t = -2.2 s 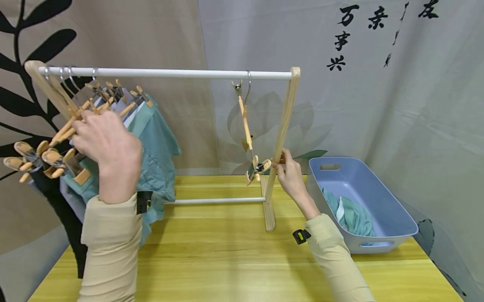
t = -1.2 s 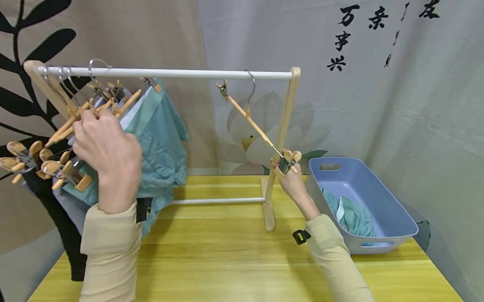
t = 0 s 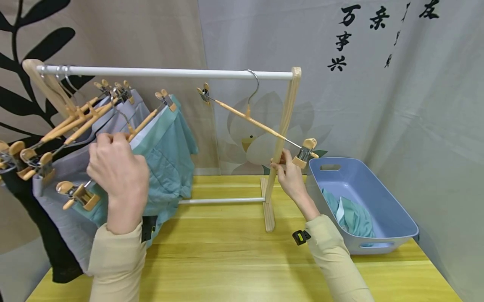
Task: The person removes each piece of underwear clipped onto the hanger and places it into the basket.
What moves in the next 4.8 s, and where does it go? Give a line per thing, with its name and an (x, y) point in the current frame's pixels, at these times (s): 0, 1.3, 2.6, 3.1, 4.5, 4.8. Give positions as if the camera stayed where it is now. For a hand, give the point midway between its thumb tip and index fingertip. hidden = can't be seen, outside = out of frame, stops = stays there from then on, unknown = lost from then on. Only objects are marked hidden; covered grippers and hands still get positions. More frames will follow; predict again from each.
wooden clip hanger: (127, 141) (157, 156) (181, 168) (189, 172) (214, 190) (214, 190)
teal underwear: (160, 168) (179, 189) (196, 201) (202, 205) (224, 220) (223, 220)
left hand: (116, 149) (145, 161) (166, 171) (173, 176) (200, 192) (200, 193)
right hand: (269, 157) (268, 160) (273, 157) (270, 157) (262, 164) (263, 165)

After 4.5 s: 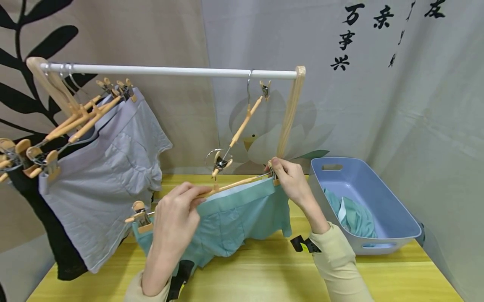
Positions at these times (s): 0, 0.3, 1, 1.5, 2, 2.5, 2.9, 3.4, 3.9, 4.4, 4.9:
wooden clip hanger: (216, 190) (216, 190) (217, 189) (217, 189) (218, 189) (217, 189) (217, 189) (218, 188) (218, 189) (219, 191) (226, 193)
teal underwear: (225, 220) (225, 220) (225, 221) (225, 221) (225, 220) (225, 220) (225, 220) (225, 221) (204, 256) stops
left hand: (202, 192) (201, 192) (201, 192) (201, 192) (202, 192) (201, 192) (201, 191) (201, 192) (203, 192) (204, 193) (212, 195)
right hand: (264, 164) (266, 164) (268, 164) (269, 163) (268, 163) (268, 163) (269, 163) (269, 163) (270, 162) (269, 160) (234, 182)

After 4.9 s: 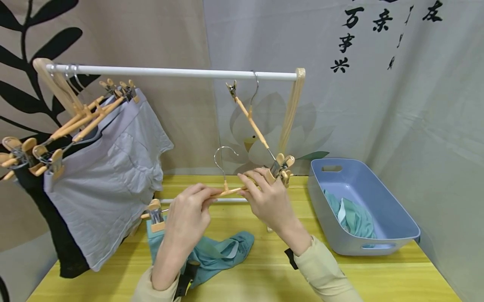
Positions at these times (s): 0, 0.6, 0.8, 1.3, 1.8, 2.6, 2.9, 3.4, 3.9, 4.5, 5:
wooden clip hanger: (226, 192) (230, 192) (231, 192) (234, 191) stops
teal underwear: (206, 254) (206, 255) (202, 255) (197, 251) (196, 251) (195, 251) (195, 251) (195, 253) (208, 259) stops
left hand: (213, 194) (217, 194) (204, 187) (170, 181) (170, 188) (171, 195) (171, 196) (170, 196) (172, 198) (181, 194) (193, 197)

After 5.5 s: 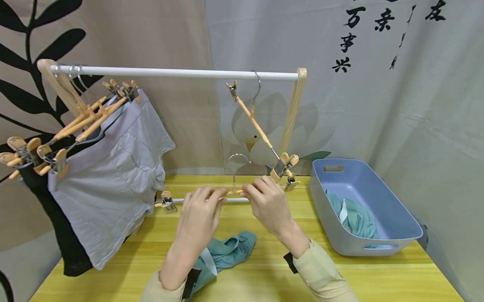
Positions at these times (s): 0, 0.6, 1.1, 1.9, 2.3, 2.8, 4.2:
wooden clip hanger: (234, 191) (225, 193) (221, 191) (217, 190) (212, 189) stops
teal underwear: (216, 258) (216, 258) (232, 248) (228, 265) (261, 235) (321, 187) (354, 210)
left hand: (221, 196) (214, 195) (210, 193) (206, 193) (200, 192) stops
right hand: (238, 191) (228, 203) (184, 264) (222, 242) (261, 219) (332, 177) (339, 170)

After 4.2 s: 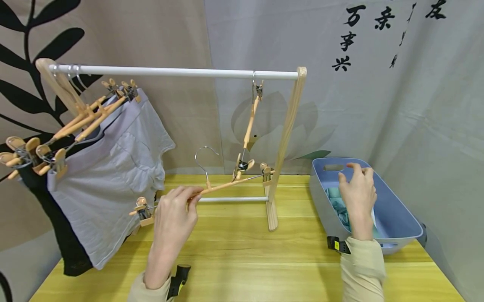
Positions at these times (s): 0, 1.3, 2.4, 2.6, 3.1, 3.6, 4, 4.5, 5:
wooden clip hanger: (209, 190) (208, 189) (191, 160) (190, 155) (191, 137) (202, 116) (209, 110) (215, 112) (220, 120)
left hand: (197, 193) (196, 192) (177, 164) (176, 158) (174, 139) (185, 118) (190, 115) (197, 116) (205, 120)
right hand: (339, 169) (275, 145) (273, 148) stops

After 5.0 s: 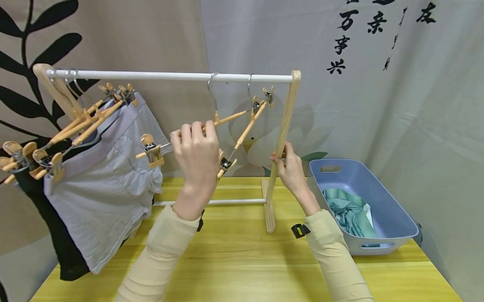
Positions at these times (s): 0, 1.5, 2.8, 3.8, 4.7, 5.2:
lavender underwear: (107, 180) (107, 180) (91, 187) (147, 168) (154, 173) (154, 173)
wooden clip hanger: (99, 122) (99, 122) (100, 122) (112, 123) (127, 120) (129, 119)
left hand: (201, 123) (200, 154) (102, 123) (109, 127) (118, 127) (117, 126)

